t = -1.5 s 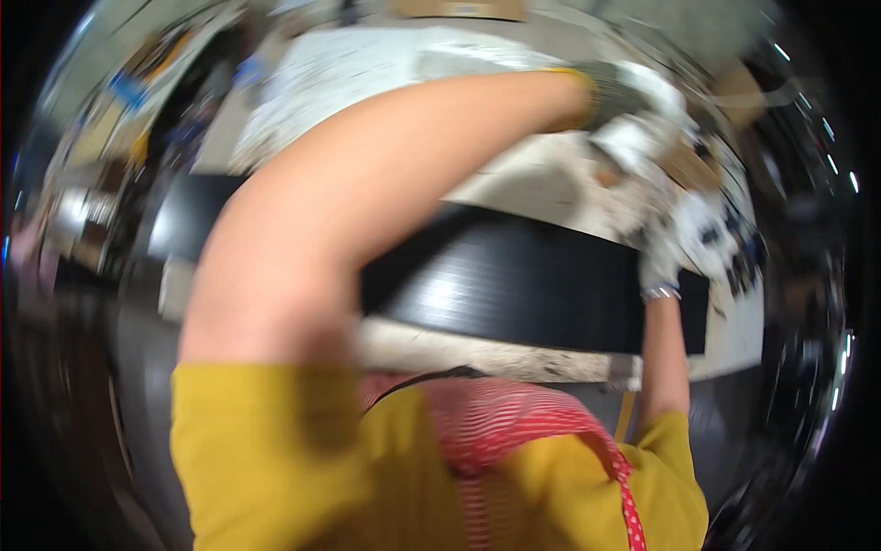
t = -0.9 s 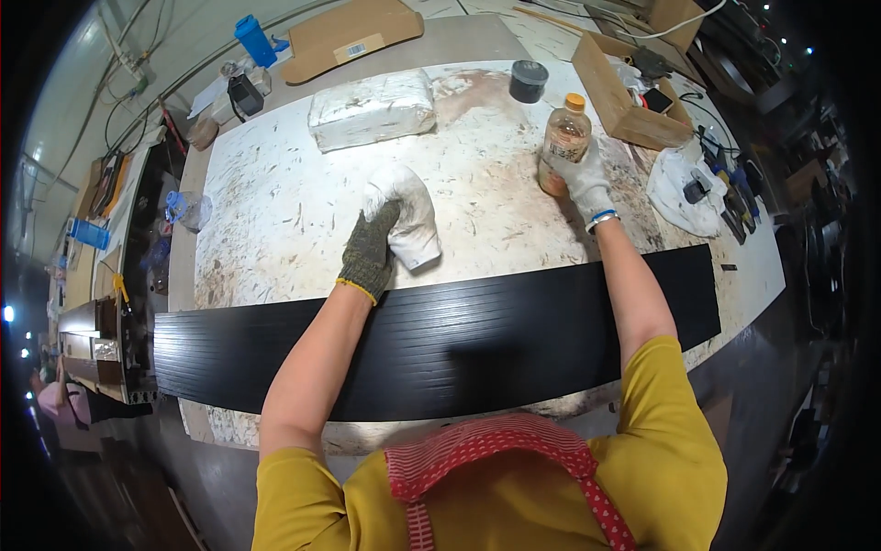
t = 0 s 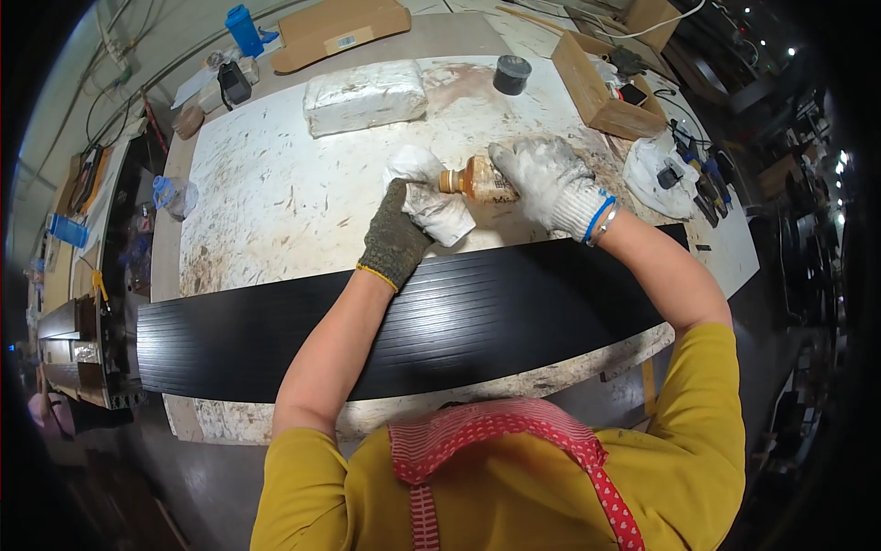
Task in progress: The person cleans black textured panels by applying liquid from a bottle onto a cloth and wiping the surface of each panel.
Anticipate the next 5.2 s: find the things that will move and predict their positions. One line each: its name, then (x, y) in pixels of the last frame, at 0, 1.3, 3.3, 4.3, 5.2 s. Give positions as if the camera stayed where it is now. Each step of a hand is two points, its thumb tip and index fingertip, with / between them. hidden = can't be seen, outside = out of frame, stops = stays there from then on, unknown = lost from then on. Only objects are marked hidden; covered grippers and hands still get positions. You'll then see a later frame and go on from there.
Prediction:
white cloth: (429, 200) (388, 254) (263, 334) (201, 321) (312, 291)
plastic bottle with orange cap: (485, 180) (584, 154) stops
left hand: (399, 176)/(425, 173) (395, 270)/(391, 249) (294, 350)/(271, 316) (223, 340)/(209, 320) (326, 324)/(299, 314)
right hand: (530, 186)/(508, 159) (574, 210)/(589, 180) (605, 231)/(602, 215) (595, 238)/(601, 223) (635, 242)/(645, 223)

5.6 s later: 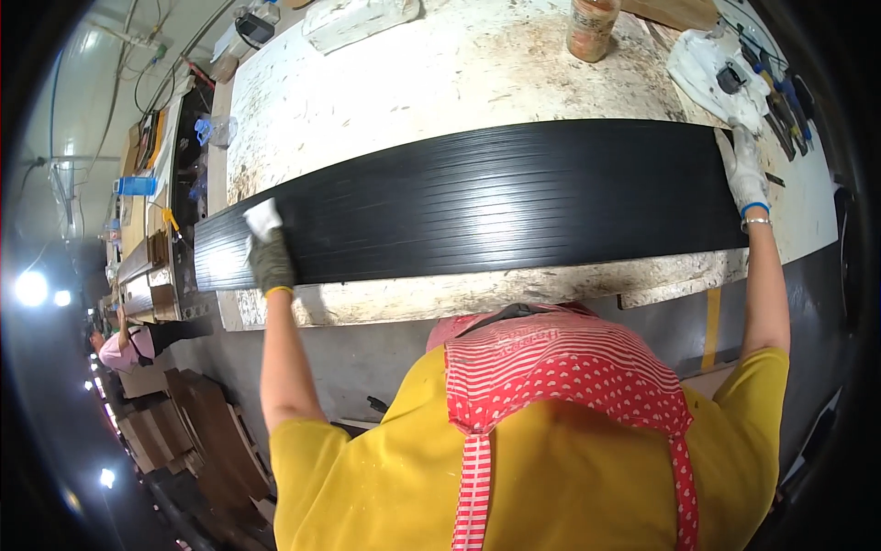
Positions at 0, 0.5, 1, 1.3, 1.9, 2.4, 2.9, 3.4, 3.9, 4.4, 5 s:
white cloth: (262, 218) (400, 158) (405, 164) (273, 238) (316, 241) (385, 220) (343, 248) (408, 241) (505, 228) (455, 232) (526, 234)
left hand: (286, 219)/(278, 229) (420, 186)/(435, 153) (400, 191)/(385, 174) (297, 243)/(271, 236) (351, 245)/(326, 222) (393, 244)/(371, 209) (358, 265)/(338, 236) (394, 270)/(391, 241) (489, 264)/(496, 229) (430, 261)/(440, 232) (515, 261)/(520, 226)
right hand: (722, 134)/(734, 117) (727, 146)/(722, 129) (720, 134)/(727, 121) (718, 132)/(725, 120) (728, 142)/(722, 123) (727, 144)/(722, 123) (731, 145)/(723, 122) (730, 146)/(720, 121) (724, 142)/(720, 122) (733, 150)/(725, 128) (722, 140)/(736, 121)

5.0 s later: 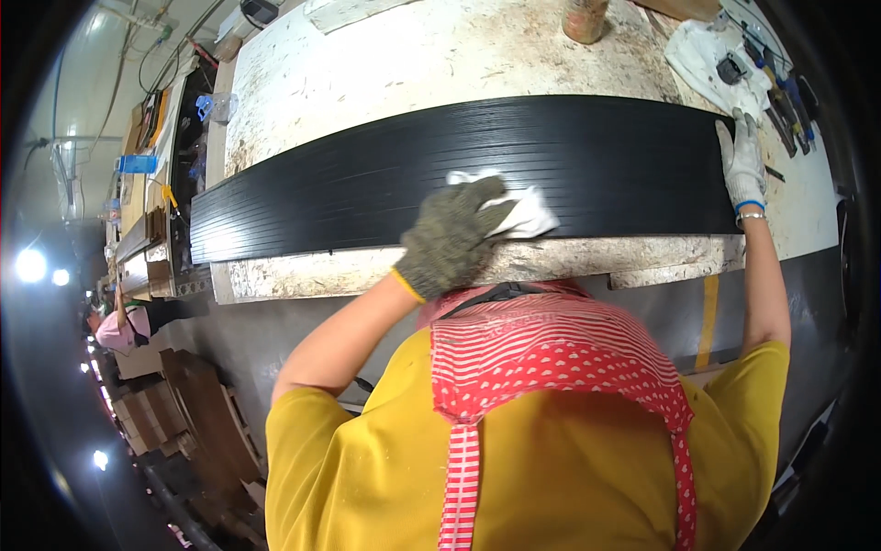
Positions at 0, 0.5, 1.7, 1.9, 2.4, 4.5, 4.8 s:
white cloth: (512, 207) (499, 194) outside outside (637, 40) (652, 141) (364, 173)
plastic bottle with orange cap: (585, 18) (585, 18) (585, 18) (561, 1) (602, 13) outside outside
left hand: (501, 234)/(506, 198) (482, 165)/(505, 167) (565, 35)/outside (592, 34)/outside (565, 16)/outside (347, 158)/(334, 138) (328, 176)/(313, 150)
right hand: (719, 125)/(734, 108) (535, 239)/(531, 203) outside outside (667, 40)/(649, 32) (676, 123)/(650, 100) (394, 207)/(392, 199)

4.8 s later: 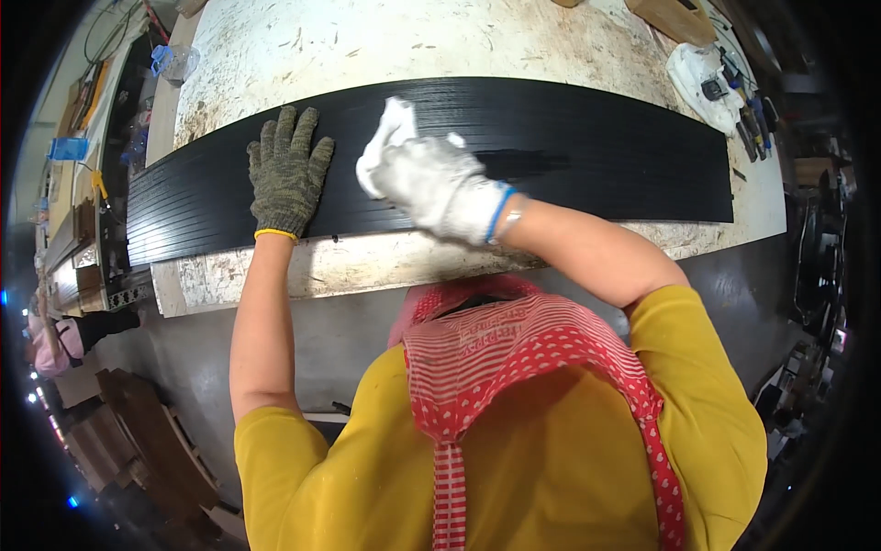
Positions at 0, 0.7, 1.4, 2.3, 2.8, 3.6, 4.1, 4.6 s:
white cloth: (390, 141) (451, 135) (489, 140) (581, 154) (670, 188) (456, 94) (676, 139) (718, 178)
left hand: (324, 145)/(306, 113) (338, 142)/(316, 108) (338, 141)/(313, 108) (312, 102)/(302, 98) (301, 104)/(300, 97) (308, 106)/(298, 103) (291, 112)/(297, 100) (326, 91)/(316, 73)
right hand: (427, 182)/(422, 174) (470, 181)/(461, 172) (494, 177)/(482, 171) (554, 173)/(553, 162) (662, 176)/(662, 185) (454, 130)/(453, 124) (649, 134)/(651, 135) (694, 171)/(692, 175)

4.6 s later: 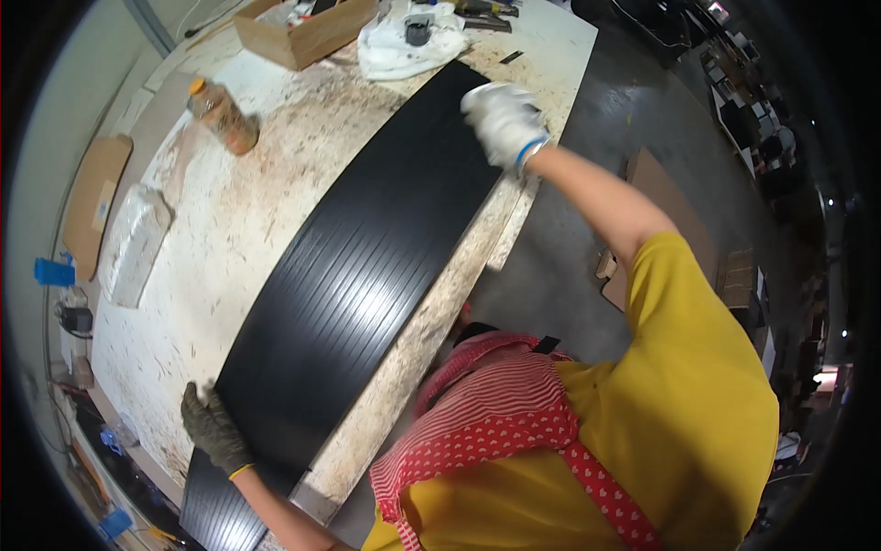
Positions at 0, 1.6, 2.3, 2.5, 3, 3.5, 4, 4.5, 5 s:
white cloth: (485, 105) (392, 156) (308, 246) (316, 257) (201, 466) (440, 95) (474, 85) (506, 76) (506, 76)
narrow bundle of black panel strips: hidden hidden hidden hidden hidden hidden (301, 248) (270, 305) (260, 326)
left hand: (209, 392)/(193, 384) (275, 309)/(247, 310) (235, 378)/(212, 375) (198, 446)/(186, 447) (200, 458)/(197, 456) (198, 477)/(187, 468) (262, 389)/(220, 363) (254, 363)/(225, 346) (259, 361)/(228, 345)
right hand: (461, 129)/(464, 133) (431, 172)/(407, 155) (366, 238)/(348, 231) (352, 246)/(328, 236) (235, 459)/(229, 452) (442, 111)/(448, 99) (435, 81)/(436, 64) (298, 259)/(289, 225) (323, 261)/(296, 223)

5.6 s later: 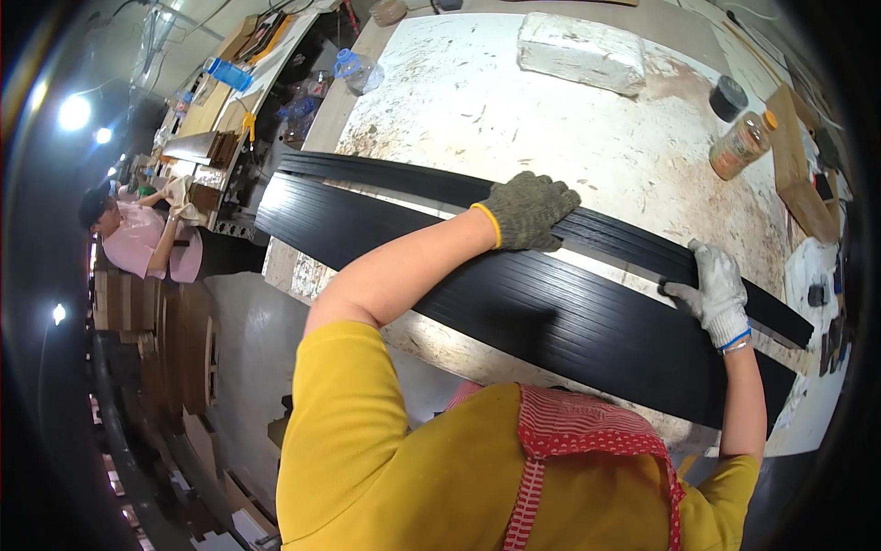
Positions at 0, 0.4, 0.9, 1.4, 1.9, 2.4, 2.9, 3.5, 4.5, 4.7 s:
narrow bundle of black panel strips: (578, 229) (556, 229) (535, 200) (575, 211) (585, 206) (594, 189) stops
wide set of black panel strips: (530, 306) (530, 306) (530, 306) (530, 306) (530, 306) (530, 306) (561, 317) (555, 317) (544, 336) (533, 332)
narrow bundle of black panel strips: hidden hidden hidden hidden hidden hidden (602, 294) (597, 291) (582, 282) (559, 274)
left hand: (557, 244)/(568, 203) (555, 246)/(569, 209) (560, 219)/(582, 196) (554, 231)/(551, 181) (557, 227)/(556, 179) (529, 273)/(550, 223) (529, 282)/(539, 242) (536, 278)/(540, 239) (542, 284)/(545, 240) (553, 289)/(572, 250)
right hand: (673, 289)/(694, 247) (676, 267)/(681, 248) (594, 222)/(584, 210) (584, 240)/(601, 188) (614, 246)/(639, 211) (599, 269)/(628, 208) (579, 376)/(604, 323) (595, 381)/(599, 335) (586, 388)/(599, 347) (598, 394)/(609, 352)

